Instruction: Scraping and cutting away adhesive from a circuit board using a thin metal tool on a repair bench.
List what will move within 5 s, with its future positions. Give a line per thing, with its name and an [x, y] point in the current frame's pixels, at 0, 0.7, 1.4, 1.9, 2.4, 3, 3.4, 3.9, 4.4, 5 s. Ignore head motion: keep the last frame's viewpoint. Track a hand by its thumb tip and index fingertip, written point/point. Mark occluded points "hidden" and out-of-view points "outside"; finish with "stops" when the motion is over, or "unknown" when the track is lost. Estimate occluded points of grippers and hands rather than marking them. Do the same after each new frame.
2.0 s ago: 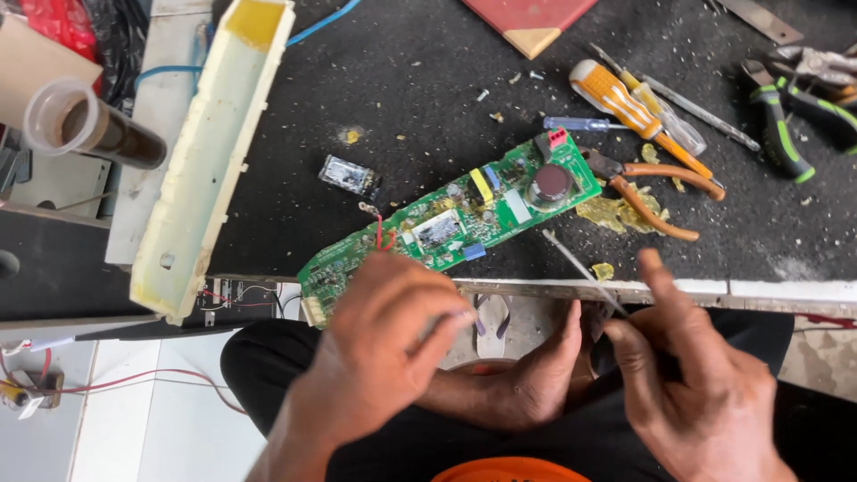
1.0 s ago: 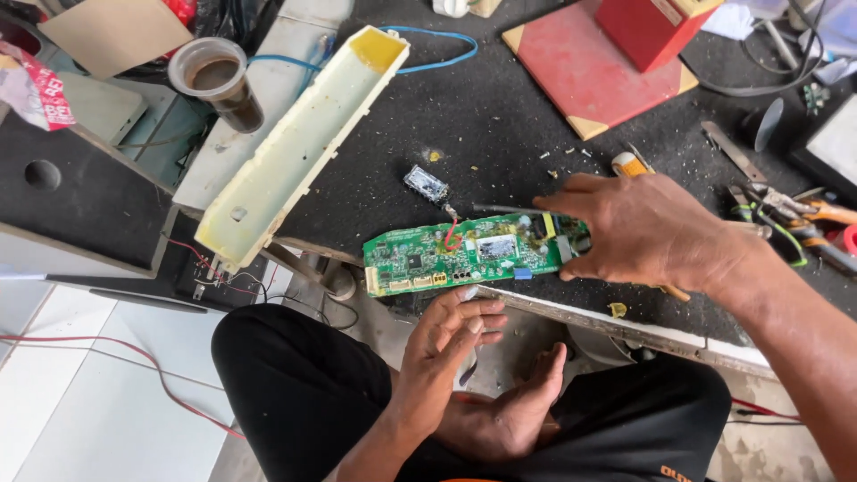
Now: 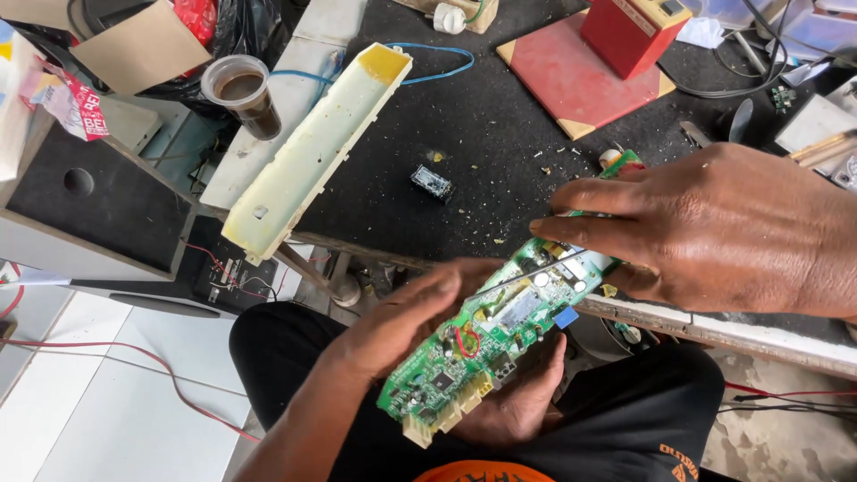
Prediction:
long green circuit board: [516, 303] [516, 268] [487, 216] [505, 205] [507, 203] [503, 205] [489, 190] [480, 179] [482, 182] [482, 187]
long thin metal scraping tool: [542, 269] [599, 280] [541, 420] [480, 376] [487, 382] [488, 376] [515, 387] [474, 425] [528, 358] [516, 321]
left hand: [460, 285]/[505, 266] [485, 343]/[517, 277] [478, 290]/[499, 204] [498, 290]/[529, 216] [494, 249]/[542, 219] [465, 221]/[534, 209] [452, 194]/[524, 192] [446, 170]/[516, 178] [442, 159]/[522, 163] [442, 166]/[516, 176]
right hand: [620, 283]/[543, 230] [625, 242]/[553, 198] [526, 385]/[512, 350] [489, 355]/[502, 286] [489, 351]/[503, 290] [494, 352]/[508, 287] [486, 401]/[495, 338] [491, 458]/[483, 420] [547, 430]/[554, 381] [547, 373]/[532, 348]

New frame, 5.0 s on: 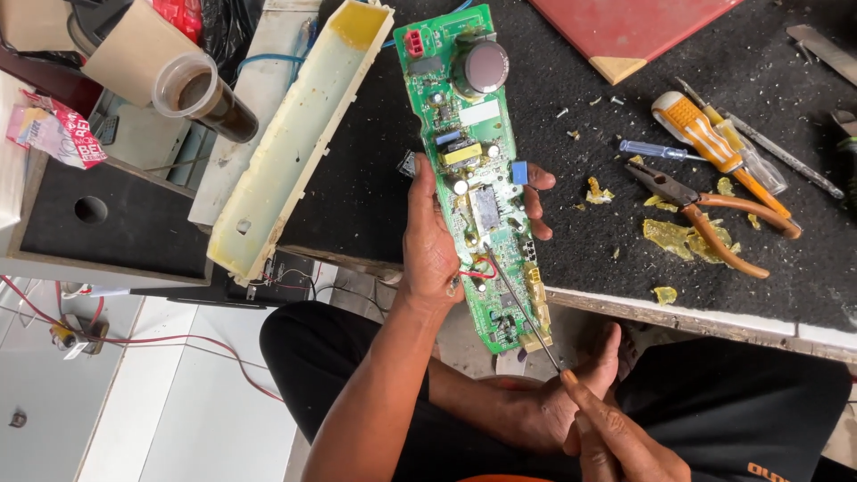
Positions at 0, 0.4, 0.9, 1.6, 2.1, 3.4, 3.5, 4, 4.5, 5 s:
left hand: [421, 159]/[523, 159] [420, 160]/[531, 173] [422, 161]/[543, 190] [417, 162]/[546, 198] [411, 158]/[532, 182] [408, 160]/[538, 192] [408, 160]/[538, 194] [411, 158]/[539, 196] [412, 159]/[540, 201] [418, 158]/[542, 203]
right hand: [582, 408]/[562, 377] [588, 408]/[564, 376] [605, 391]/[569, 367] [596, 385]/[559, 364] [583, 391]/[561, 365] [593, 397]/[573, 374] [591, 396]/[573, 373] [595, 383]/[571, 366] [583, 386]/[561, 367] [570, 390]/[561, 368]

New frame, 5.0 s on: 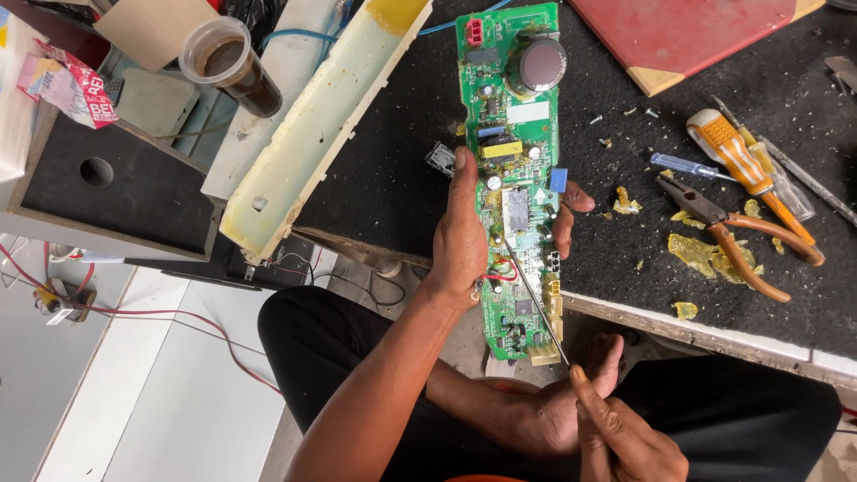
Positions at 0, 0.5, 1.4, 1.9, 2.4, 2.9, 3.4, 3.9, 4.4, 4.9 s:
long thin metal scraping tool: [554, 336] [543, 339] [534, 321] [533, 314] [559, 343] [561, 357] [557, 345] [544, 339] [577, 335] [553, 334]
left hand: [462, 150]/[585, 208] [461, 152]/[579, 197] [461, 157]/[585, 206] [461, 157]/[583, 206] [460, 155]/[582, 205] [461, 151]/[577, 198] [458, 151]/[574, 198] [448, 152]/[551, 164] [452, 157]/[564, 196] [442, 153]/[558, 191]
right hand: [585, 397]/[578, 375] [562, 407]/[562, 380] [552, 401]/[558, 371] [553, 397]/[558, 373] [589, 414]/[585, 377] [595, 436]/[577, 393] [593, 425]/[585, 379] [572, 418]/[567, 370] [647, 435]/[622, 384] [581, 405]/[582, 373]

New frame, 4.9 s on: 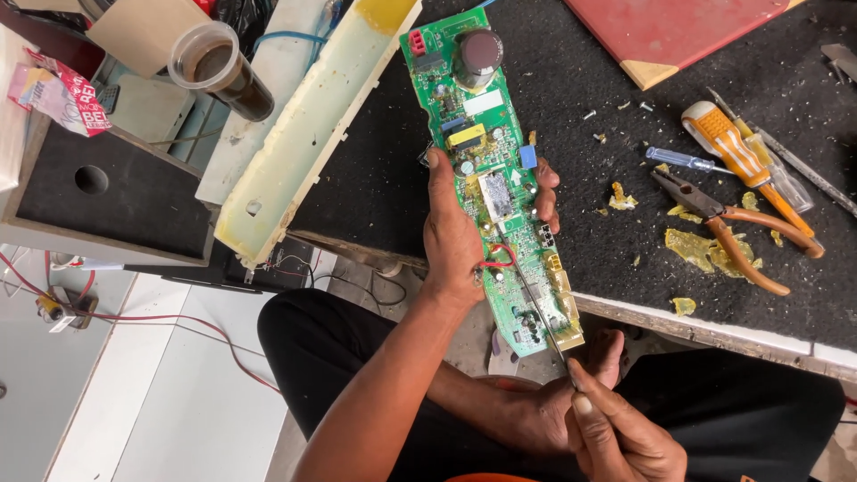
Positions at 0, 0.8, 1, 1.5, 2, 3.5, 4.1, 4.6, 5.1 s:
left hand: [430, 148]/[547, 183] [426, 151]/[541, 183] [433, 152]/[544, 184] [437, 160]/[549, 184] [434, 157]/[543, 181] [438, 159]/[547, 185] stops
right hand: [577, 397]/[577, 365] [549, 389]/[551, 359] [554, 392]/[555, 358] [606, 412]/[598, 367] [563, 384]/[568, 362] [559, 392]/[557, 382] [593, 422]/[590, 402] [564, 390]/[562, 374] [552, 379]/[549, 370]

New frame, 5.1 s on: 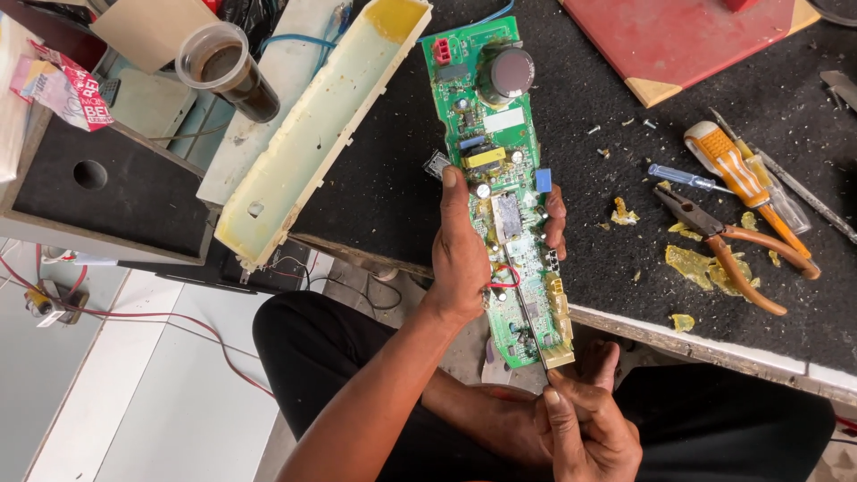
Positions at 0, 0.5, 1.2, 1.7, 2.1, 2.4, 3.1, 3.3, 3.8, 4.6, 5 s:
long thin metal scraping tool: [536, 343] [534, 340] [557, 356] [542, 347] [538, 344] [538, 344] [541, 345] [552, 348] [555, 342] [532, 330] [537, 334]
right hand: [551, 391]/[548, 382] [548, 386]/[548, 389] [581, 416]/[578, 400] [562, 381]/[560, 389] [574, 369]/[556, 384] [556, 380]/[554, 380] [558, 377]/[556, 382] [572, 401]/[568, 396] [592, 407]/[583, 402] [571, 382]/[548, 384] [557, 389]/[555, 382]

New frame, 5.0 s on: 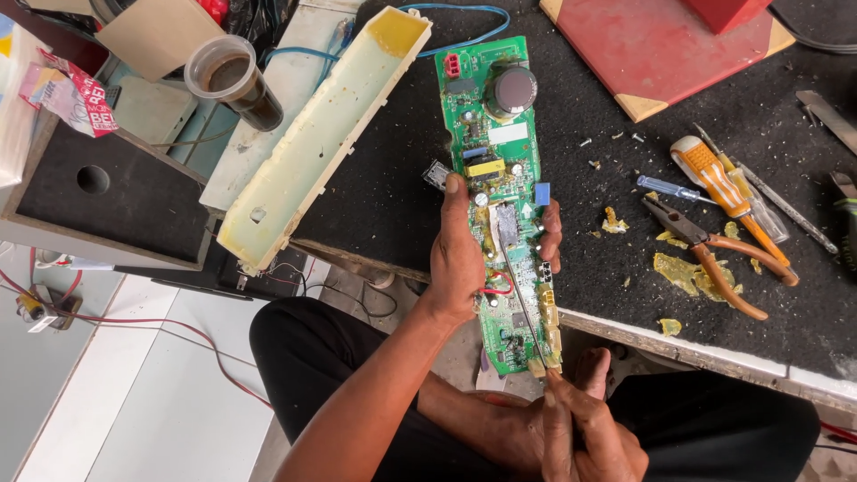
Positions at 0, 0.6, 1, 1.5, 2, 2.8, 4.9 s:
long green circuit board: [501, 202] [510, 207] [514, 214] [515, 212] [515, 212] [509, 213] [521, 218]
long thin metal scraping tool: [534, 337] [540, 337] [555, 341] [543, 338] [533, 341] [500, 363] hidden
left hand: [453, 177]/[547, 211] [463, 183]/[559, 224] [467, 187]/[561, 222] [469, 185]/[563, 226] [469, 185]/[562, 232] [463, 185]/[561, 228] [502, 240]/[575, 224]
right hand: [553, 391]/[552, 384] [567, 396]/[559, 388] [595, 425]/[585, 403] [560, 392]/[560, 379] [559, 415]/[544, 389] [600, 367]/[591, 351] unknown

